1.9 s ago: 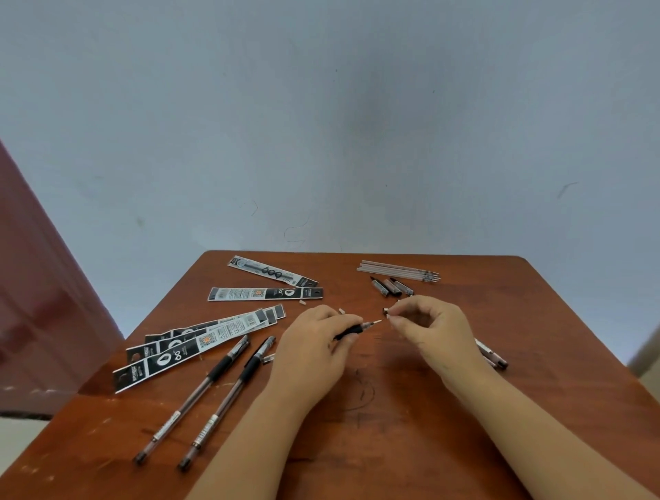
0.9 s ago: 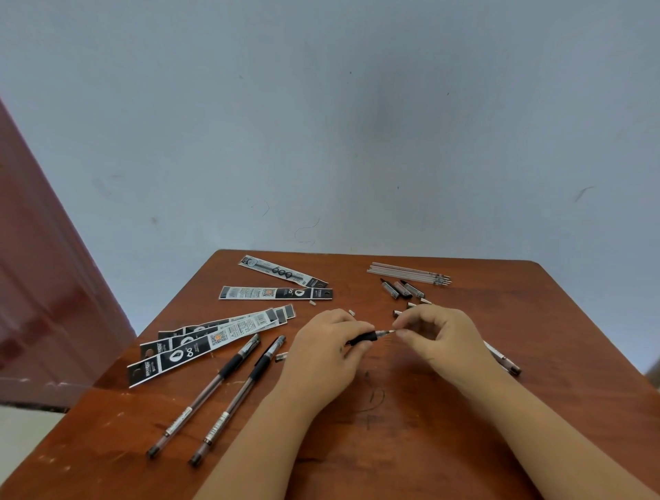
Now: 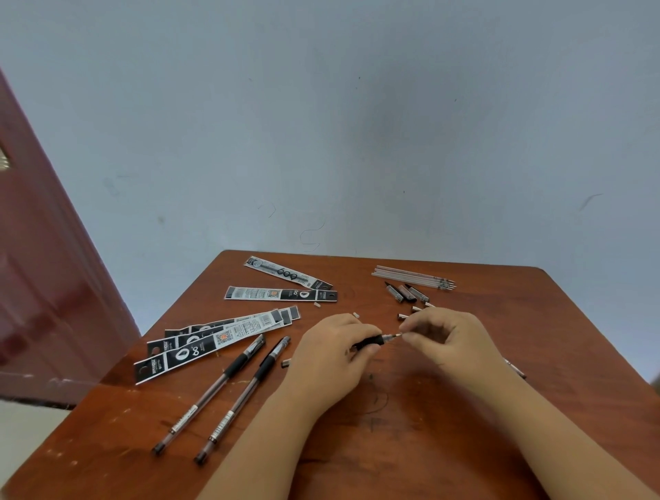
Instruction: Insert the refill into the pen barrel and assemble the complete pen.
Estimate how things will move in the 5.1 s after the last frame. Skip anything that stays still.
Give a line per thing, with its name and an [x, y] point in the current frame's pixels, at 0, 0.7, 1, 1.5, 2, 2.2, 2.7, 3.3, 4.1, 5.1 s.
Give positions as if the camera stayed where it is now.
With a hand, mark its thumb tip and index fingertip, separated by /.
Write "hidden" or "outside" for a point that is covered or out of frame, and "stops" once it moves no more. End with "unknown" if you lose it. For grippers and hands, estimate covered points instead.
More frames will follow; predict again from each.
clear gel pen with black grip: [370, 341] [360, 334] [327, 319] [313, 314] [324, 314] [331, 319] [341, 325] [357, 336] [367, 350] [369, 346]
tiny white refill tip protector: [400, 335] [416, 316] [397, 316] [371, 317] [349, 317] stops
silver pen nose cone: [401, 316] [401, 316] [401, 316] [401, 316] [401, 316] [401, 316] [401, 316] [398, 329] [394, 344] [389, 343]
left hand: [383, 329]/[391, 317] [373, 323]/[378, 307] [330, 305]/[334, 296] [312, 299]/[315, 292] [324, 298]/[326, 289] [333, 299]/[337, 286] [347, 309]/[352, 295] [366, 322]/[372, 308] [381, 342]/[391, 327] [384, 344]/[388, 333]
right hand: [397, 331]/[394, 333] [415, 317]/[409, 316] [400, 323]/[390, 315] [339, 306]/[336, 303] [436, 311]/[431, 301] [444, 313]/[440, 300] [427, 309]/[421, 298] [389, 320]/[385, 313] [384, 337]/[374, 328] [384, 336]/[383, 348]

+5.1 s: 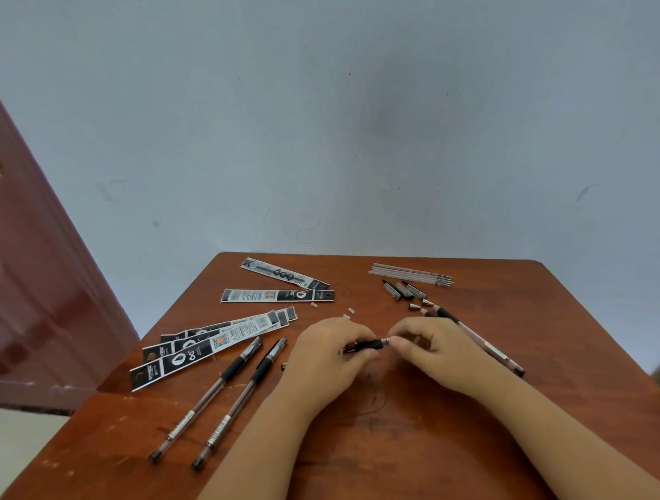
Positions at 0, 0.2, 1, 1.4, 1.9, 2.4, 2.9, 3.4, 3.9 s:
clear gel pen with black grip: [366, 345] [366, 344] [370, 347] [345, 319] [339, 320] [347, 319] [367, 335] [369, 349] [362, 340]
silver pen nose cone: [386, 341] [385, 340] [389, 343] [363, 308] [358, 309] [367, 311] hidden hidden hidden
clear pen cap with black clip: [392, 290] [392, 290] [392, 290] [392, 290] [388, 288] [402, 314] [396, 326] [397, 345] [383, 332]
left hand: [381, 343]/[385, 332] [379, 342]/[385, 331] [380, 358]/[380, 347] [355, 306]/[359, 290] [344, 304]/[345, 292] [350, 316]/[352, 308] [366, 350]/[370, 335] [372, 358]/[377, 347] [366, 330]/[365, 322]
right hand: [380, 335]/[380, 347] [382, 334]/[379, 336] [383, 331]/[374, 346] [419, 305]/[409, 301] [381, 279]/[392, 279] [399, 313]/[393, 301] [397, 327]/[386, 316] [388, 350]/[381, 339] [383, 336]/[373, 310]

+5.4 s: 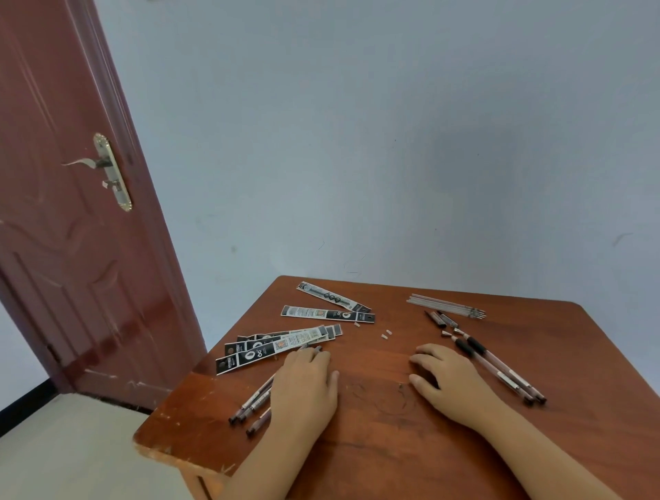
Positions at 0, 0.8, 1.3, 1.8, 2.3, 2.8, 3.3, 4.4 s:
clear gel pen with black grip: [262, 419] [308, 372] stops
black and white refill packet: [328, 314] [314, 313] [325, 297] [389, 333] [414, 343] [401, 354] [399, 354] [378, 333]
left hand: [338, 356]/[333, 333] [324, 367]/[306, 334] [327, 359]/[306, 331] [374, 305]/[365, 302] [429, 339]/[428, 338] [417, 345]/[419, 343] [417, 342]/[423, 332] [391, 330]/[393, 320]
right hand: [403, 368]/[398, 346] [331, 313]/[329, 301] [335, 302]/[329, 291] [392, 350]/[393, 338] [448, 333]/[446, 315] [444, 356]/[438, 347] [450, 345]/[444, 345] [477, 318]/[476, 320]

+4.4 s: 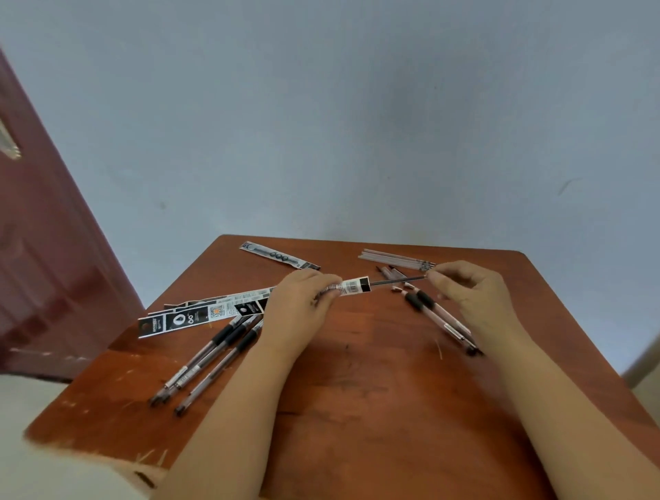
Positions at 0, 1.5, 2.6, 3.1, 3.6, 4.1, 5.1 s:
black and white refill packet: [325, 292] [205, 311] stops
black ink refill: [397, 280] [355, 322] [269, 268] [298, 279] [333, 282] [343, 276] [336, 271]
tiny white refill tip protector: hidden [377, 321] hidden [326, 289] hidden hidden hidden
clear gel pen with black grip: [415, 302] [415, 302] [415, 302] [415, 302] [405, 302] [399, 293] [396, 298]
left hand: [337, 288]/[339, 277] [353, 315]/[358, 314] [255, 265]/[264, 257] [286, 272]/[293, 261] [324, 282]/[331, 282] [331, 265]/[338, 269] [315, 253]/[323, 262]
right hand: [426, 271]/[425, 273] [371, 328]/[373, 331] [297, 280]/[301, 276] [394, 283]/[402, 284] [406, 295]/[403, 286] [408, 294]/[397, 282] [402, 305]/[392, 293]

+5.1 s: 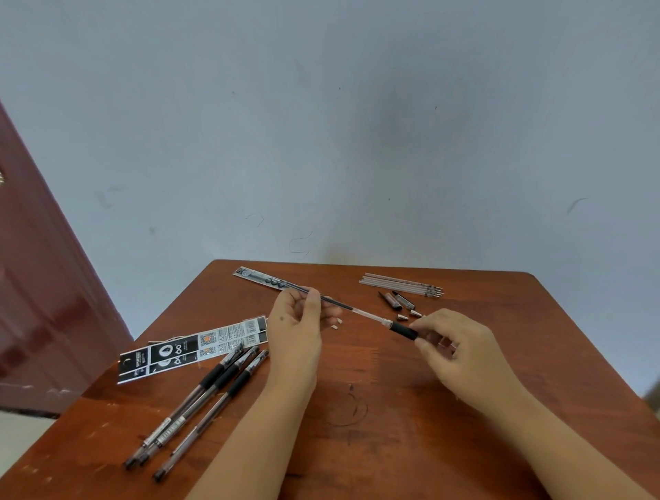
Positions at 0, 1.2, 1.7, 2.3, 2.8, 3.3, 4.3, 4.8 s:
black ink refill: [338, 304] [343, 276] [357, 297] [390, 329] hidden hidden hidden hidden
clear gel pen with black grip: [404, 331] [330, 295] [336, 312] [362, 334] [375, 342] [376, 337] [374, 338] [362, 333]
silver pen nose cone: [401, 317] [401, 317] [391, 309] [402, 328] [394, 339] [396, 334] [392, 335] [383, 329]
left hand: [315, 284]/[324, 294] [339, 291]/[343, 291] [342, 300]/[347, 297] [368, 325]/[376, 315] [380, 333]/[392, 319] [376, 338]/[384, 324] [378, 331]/[388, 315] [365, 322]/[377, 308]
right hand: [412, 341]/[399, 327] [404, 302]/[398, 296] [389, 305]/[383, 299] [396, 330]/[388, 321] [388, 323]/[380, 333] [387, 317]/[400, 350] [390, 332]/[382, 338] [390, 321]/[379, 326]

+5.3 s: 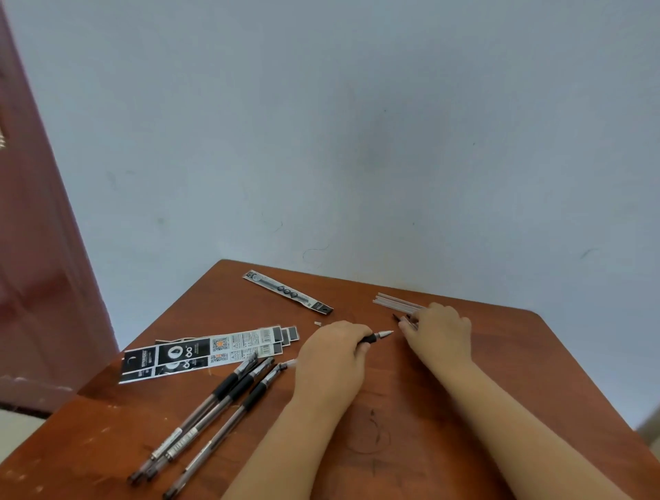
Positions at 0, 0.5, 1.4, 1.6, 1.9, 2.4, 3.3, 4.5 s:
clear gel pen with black grip: [368, 338] [369, 336] [389, 362] [388, 369] [384, 371] [375, 373] [263, 392] [262, 396]
clear pen cap with black clip: [405, 321] [404, 331] [423, 362] [424, 371] [416, 373] [400, 369] [277, 379] [274, 381]
left hand: [369, 323]/[376, 306] [368, 325]/[375, 310] [404, 358]/[409, 345] [404, 364]/[411, 353] [400, 367]/[408, 362] [384, 367]/[385, 355] [269, 388]/[256, 380] [255, 380]/[231, 344]
right hand: [403, 309]/[412, 314] [407, 325]/[400, 318] [429, 362]/[418, 351] [426, 373]/[418, 365] [419, 380]/[413, 372] [404, 376]/[392, 355] [378, 396]/[369, 359] [313, 303]/[318, 303]

